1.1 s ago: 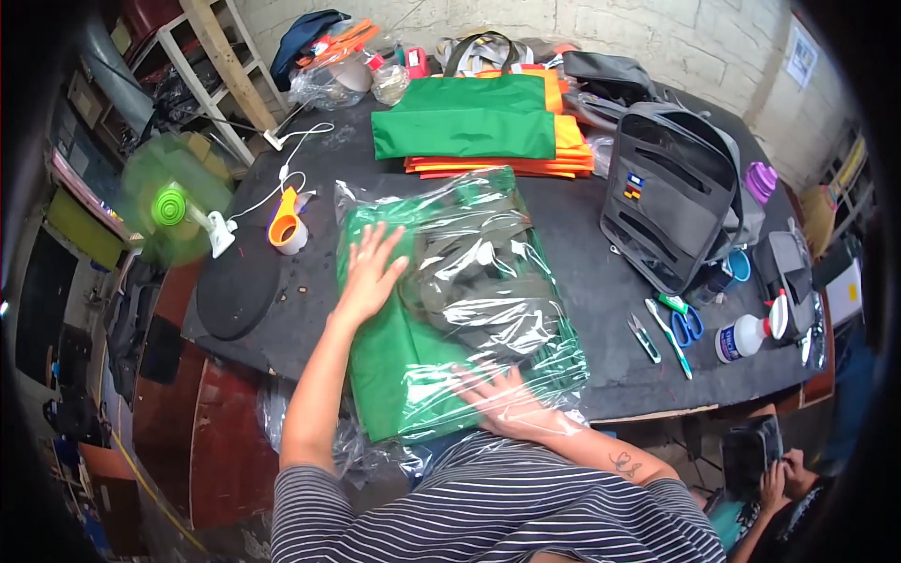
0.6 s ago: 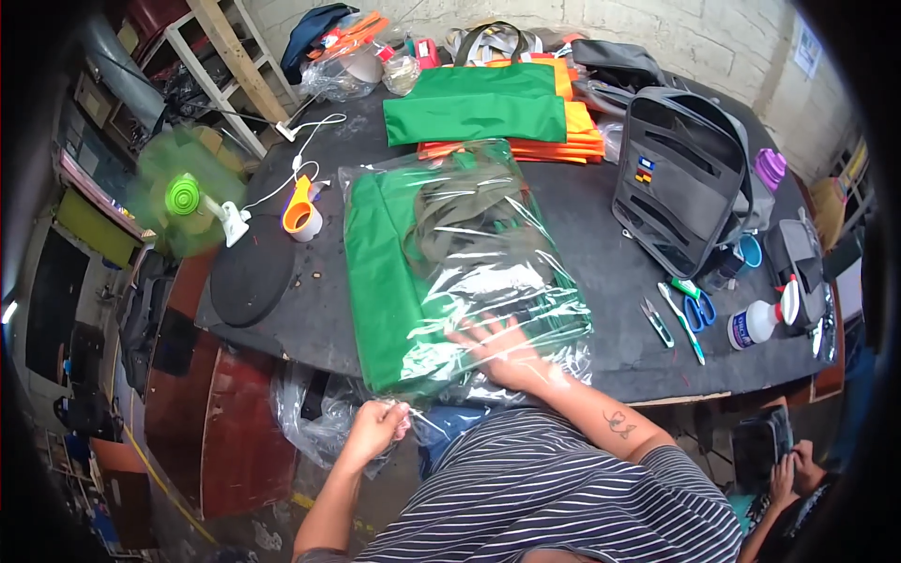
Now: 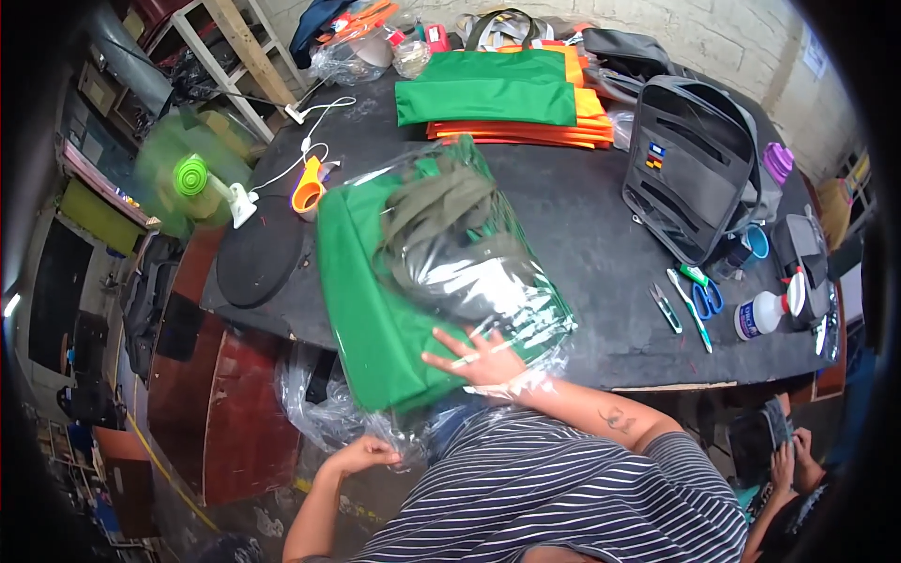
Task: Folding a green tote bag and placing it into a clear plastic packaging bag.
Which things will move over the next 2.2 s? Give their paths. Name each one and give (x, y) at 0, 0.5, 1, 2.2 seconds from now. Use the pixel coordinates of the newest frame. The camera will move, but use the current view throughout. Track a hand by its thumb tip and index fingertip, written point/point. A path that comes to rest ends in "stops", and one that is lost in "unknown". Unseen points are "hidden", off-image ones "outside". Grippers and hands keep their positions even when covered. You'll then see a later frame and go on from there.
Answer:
stack of green tote bags with olive handles: (429, 274) (428, 255) stops
clear plastic packaging bag: (439, 289) (441, 278) (438, 269) (452, 270)
left hand: (395, 453)/(399, 456) (338, 377)/(332, 373) (430, 281)/(413, 244) (303, 350)/(298, 313)
right hand: (470, 370)/(426, 354) (493, 346)/(477, 327) (478, 334)/(478, 283) (630, 330)/(606, 310)

